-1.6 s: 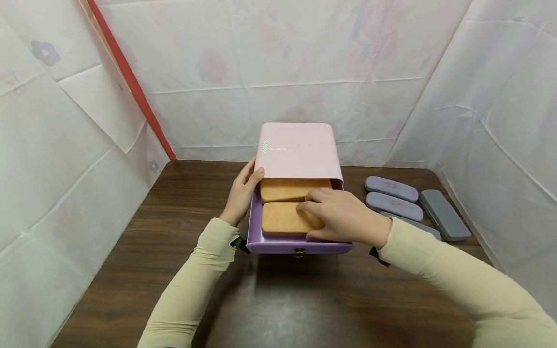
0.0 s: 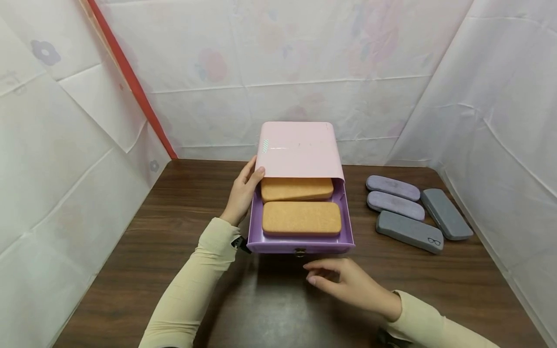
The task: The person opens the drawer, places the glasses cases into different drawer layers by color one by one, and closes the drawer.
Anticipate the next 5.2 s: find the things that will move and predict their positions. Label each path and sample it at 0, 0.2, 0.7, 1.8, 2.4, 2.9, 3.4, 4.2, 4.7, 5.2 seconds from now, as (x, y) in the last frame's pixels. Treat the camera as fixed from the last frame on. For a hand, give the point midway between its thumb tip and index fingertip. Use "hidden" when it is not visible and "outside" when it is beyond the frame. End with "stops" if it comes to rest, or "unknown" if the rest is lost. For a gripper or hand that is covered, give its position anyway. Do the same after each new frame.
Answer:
purple drawer: (300, 242) (300, 242) (300, 242) (301, 241) (302, 223) (301, 205) (301, 189) stops
right hand: (299, 276) (296, 273) (292, 270) (290, 262) (293, 242) (291, 222) (289, 202) stops

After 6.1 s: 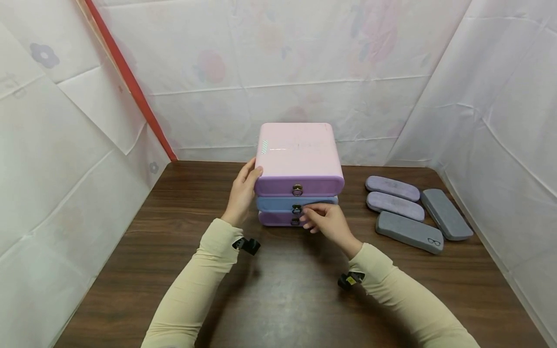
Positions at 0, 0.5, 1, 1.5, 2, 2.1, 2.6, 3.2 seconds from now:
right hand: (295, 210) (291, 216) stops

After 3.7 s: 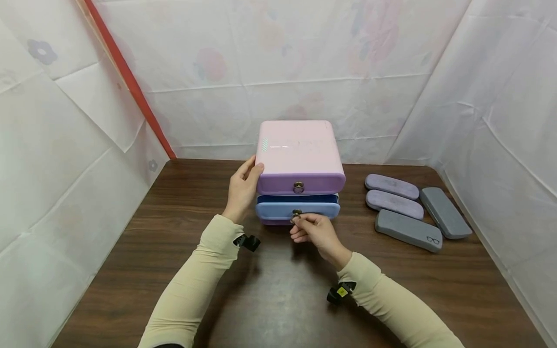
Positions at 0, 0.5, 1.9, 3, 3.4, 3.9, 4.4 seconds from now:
blue drawer: (298, 208) (299, 217) (301, 233) stops
right hand: (286, 222) (289, 237) (293, 272) (292, 277) (292, 280) (305, 274) (352, 221)

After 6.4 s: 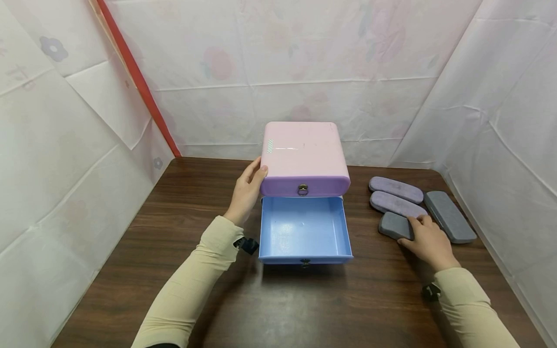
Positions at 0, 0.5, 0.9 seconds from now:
gray case with glasses logo: hidden (412, 228) (402, 212)

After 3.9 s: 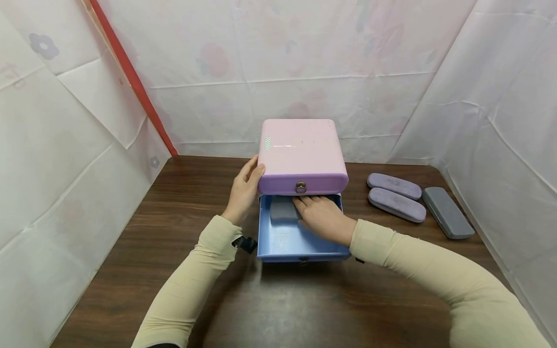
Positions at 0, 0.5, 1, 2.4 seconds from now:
right hand: (288, 210) (288, 216) (301, 205) (429, 185)

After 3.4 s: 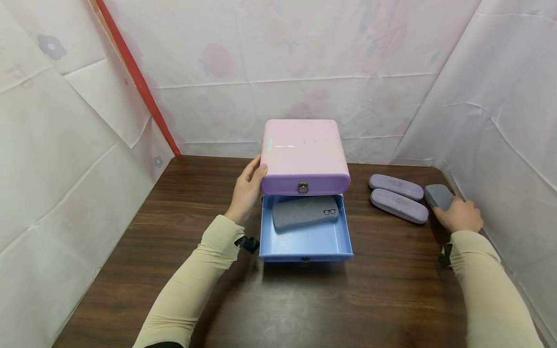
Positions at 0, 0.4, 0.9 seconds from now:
plain gray glasses case: (448, 208) (445, 189) (415, 171)
right hand: (442, 207) (434, 185) (407, 167)

